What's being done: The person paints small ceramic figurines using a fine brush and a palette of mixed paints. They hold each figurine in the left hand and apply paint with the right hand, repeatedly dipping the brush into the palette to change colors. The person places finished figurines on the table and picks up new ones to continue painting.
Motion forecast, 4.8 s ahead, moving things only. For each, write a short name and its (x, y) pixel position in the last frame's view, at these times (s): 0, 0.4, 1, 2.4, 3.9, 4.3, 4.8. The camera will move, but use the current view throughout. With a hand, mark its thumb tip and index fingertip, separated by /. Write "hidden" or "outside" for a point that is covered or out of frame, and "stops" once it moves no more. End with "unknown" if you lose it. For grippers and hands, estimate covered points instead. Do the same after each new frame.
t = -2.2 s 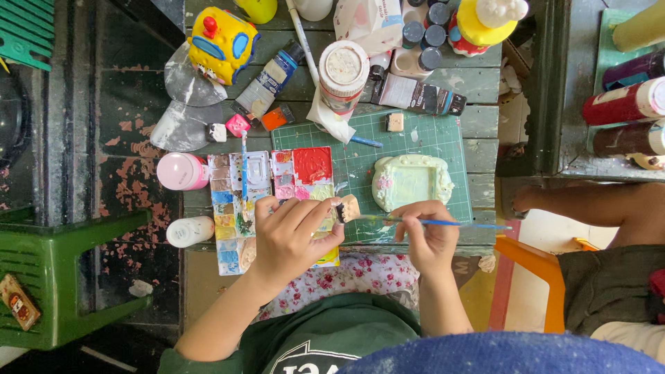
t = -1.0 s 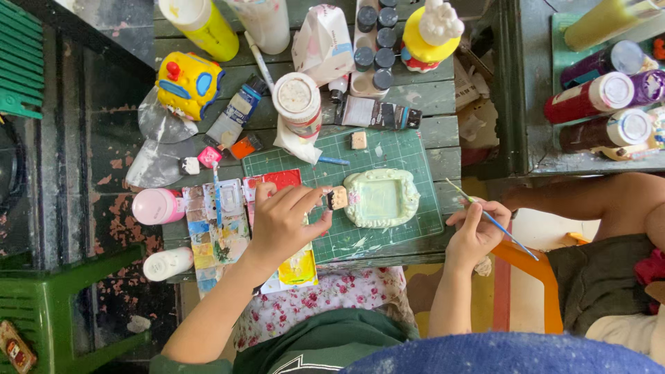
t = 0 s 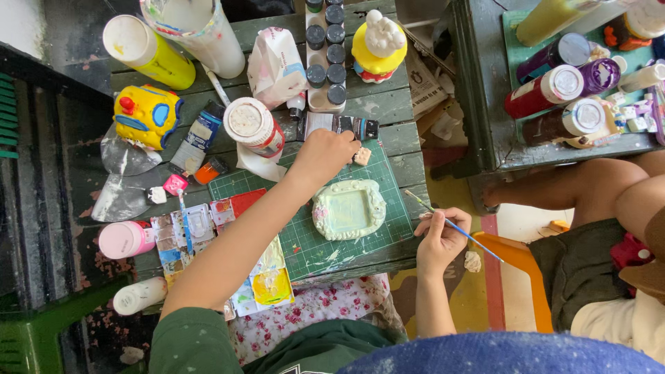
blue-handled fine paintbrush: (453, 225) (463, 223) (454, 216) (368, 247) (347, 76) outside (292, 249)
small white-to-tan cube figurine with black base: (156, 194) (156, 194) (156, 194) (212, 303) (173, 293) (170, 291) (161, 315)
left hand: (351, 156)/(354, 148) (308, 180)/(308, 163) (165, 216)/(159, 199) (219, 319)/(192, 295) (189, 300)/(155, 294) (186, 299)/(152, 295) (181, 320)/(136, 324)
right hand: (439, 210)/(444, 212) (451, 208)/(454, 211) (443, 206)/(450, 206) (353, 247)/(353, 244) (308, 65)/(313, 66) outside (277, 251)/(285, 248)

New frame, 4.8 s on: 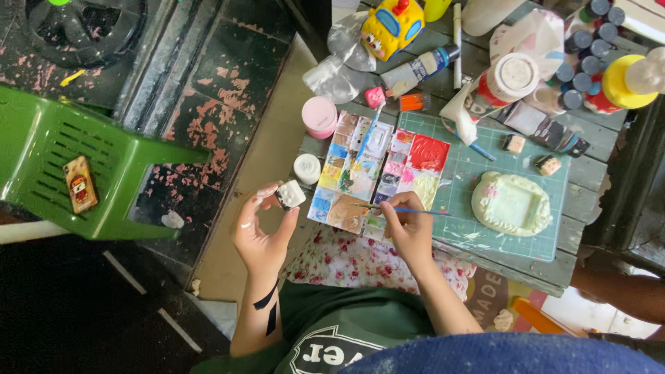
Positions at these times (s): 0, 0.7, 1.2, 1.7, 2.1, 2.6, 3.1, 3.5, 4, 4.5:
blue-handled fine paintbrush: (400, 210) (388, 210) (449, 243) (470, 263) (472, 271) (473, 274) (474, 279) (476, 281) (472, 282) (469, 284)
small white-to-tan cube figurine with black base: (290, 194) (311, 196) (360, 214) (386, 232) (387, 235) stops
left hand: (295, 209)/(268, 189) (314, 209)/(295, 188) (356, 228)/(348, 202) (377, 244)/(377, 218) (378, 248)/(381, 220) (380, 251)/(385, 223) stops
right hand: (386, 204)/(394, 205) (373, 203)/(381, 206) (436, 239)/(440, 238) (446, 258)/(447, 253) (446, 261)/(447, 257) (445, 264)/(443, 259) (440, 264)/(440, 262) (437, 264)/(438, 263) (432, 263)/(436, 262) (430, 267)/(433, 265)

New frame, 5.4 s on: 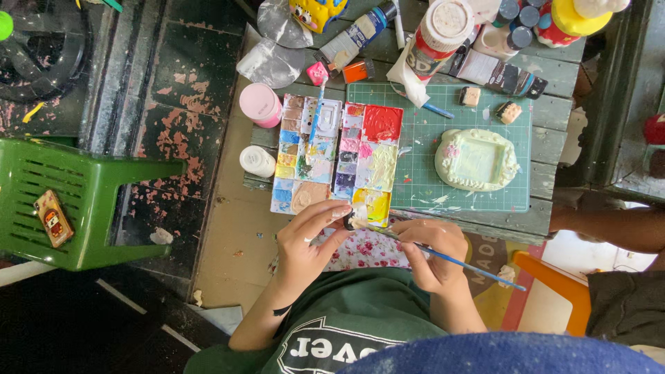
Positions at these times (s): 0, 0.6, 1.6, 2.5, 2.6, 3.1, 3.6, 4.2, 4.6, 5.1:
blue-handled fine paintbrush: (442, 256) (447, 252) (453, 236) (456, 239) (453, 247) (452, 250) (454, 245) (448, 265) (447, 265) (465, 239)
left hand: (349, 231)/(344, 205) (351, 230)/(349, 205) (348, 229)/(345, 206) (351, 234)/(348, 210) (352, 235)/(349, 212) (352, 233)/(348, 210) (350, 232)/(346, 208) (345, 233)/(340, 207) (346, 232)/(338, 210) (348, 228)/(352, 218)
right hand: (407, 240)/(411, 237) (406, 235)/(408, 233) (414, 225)/(414, 225) (414, 223)/(416, 223) (414, 223)/(417, 224) (413, 226)/(417, 227) (420, 229)/(420, 227) (416, 243)/(414, 241) (414, 244)/(413, 241) (425, 228)/(419, 225)

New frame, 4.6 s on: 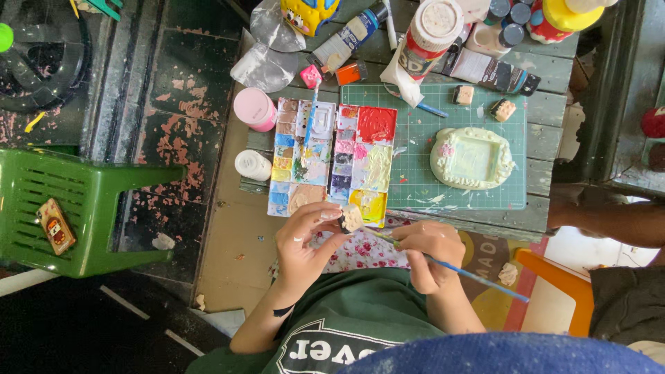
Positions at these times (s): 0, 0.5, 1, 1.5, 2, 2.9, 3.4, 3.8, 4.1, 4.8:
blue-handled fine paintbrush: (445, 264) (462, 237) (460, 250) (482, 224) (456, 209) (468, 229) (470, 220) (457, 213) (468, 209) (473, 242)
small white-to-tan cube figurine with black base: (350, 218) (359, 218) (357, 222) (357, 220) (366, 224) (366, 225) (368, 225) (368, 231) (365, 228) (359, 227)
left hand: (344, 233)/(335, 212) (345, 230)/(349, 219) (347, 233)/(349, 215) (346, 234)/(348, 214) (343, 234)/(356, 228) (342, 235)/(356, 227) (346, 237)/(356, 230) (350, 241)/(356, 235) (348, 237)/(352, 228) (354, 245)/(333, 199)
right hand: (411, 244)/(410, 241) (422, 228)/(416, 225) (418, 233)/(415, 229) (441, 211)/(436, 208) (429, 211)/(424, 211) (427, 225)/(423, 224) (429, 218)/(423, 219) (427, 213)/(419, 214) (437, 211)/(429, 212) (434, 228)/(429, 224)

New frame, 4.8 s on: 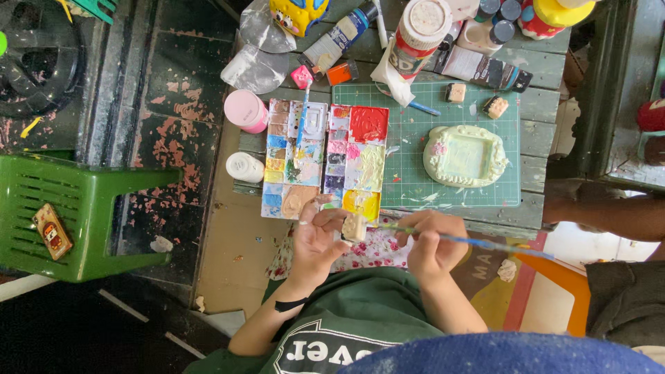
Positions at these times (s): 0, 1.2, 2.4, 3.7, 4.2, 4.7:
blue-handled fine paintbrush: (468, 241) (461, 209) (390, 195) (386, 181) (433, 196) (445, 208)
small white-to-tan cube figurine with black base: (354, 228) (356, 222) (258, 206) hidden (363, 134) (370, 153)
left hand: (349, 246)/(328, 199) (350, 237)/(336, 200) (260, 219)/(243, 200) (294, 140)/(282, 119) (352, 145)/(343, 130) (365, 169)/(345, 154)
right hand: (429, 228)/(423, 223) (432, 213)/(423, 212) (363, 189)/(361, 184) (378, 154)/(376, 149) (408, 183)/(415, 177) (418, 191)/(419, 185)

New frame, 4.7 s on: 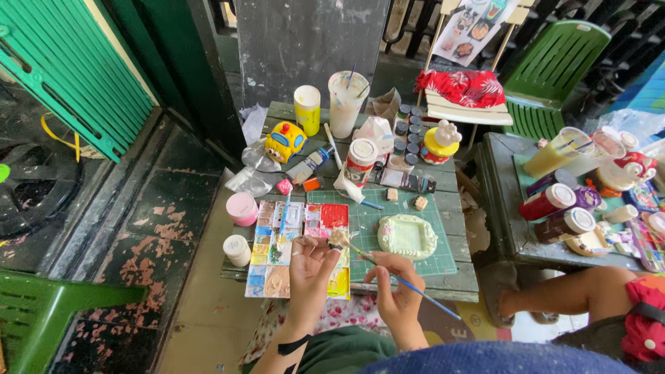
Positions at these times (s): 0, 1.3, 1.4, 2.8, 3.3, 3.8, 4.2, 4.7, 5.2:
blue-handled fine paintbrush: (404, 282) (406, 288) (412, 280) (403, 295) (413, 298) (414, 291) (416, 295) (410, 299) (417, 280)
small white-to-tan cube figurine with black base: (339, 239) (344, 257) stops
left hand: (336, 253)/(319, 242) (325, 261)/(343, 256) stops

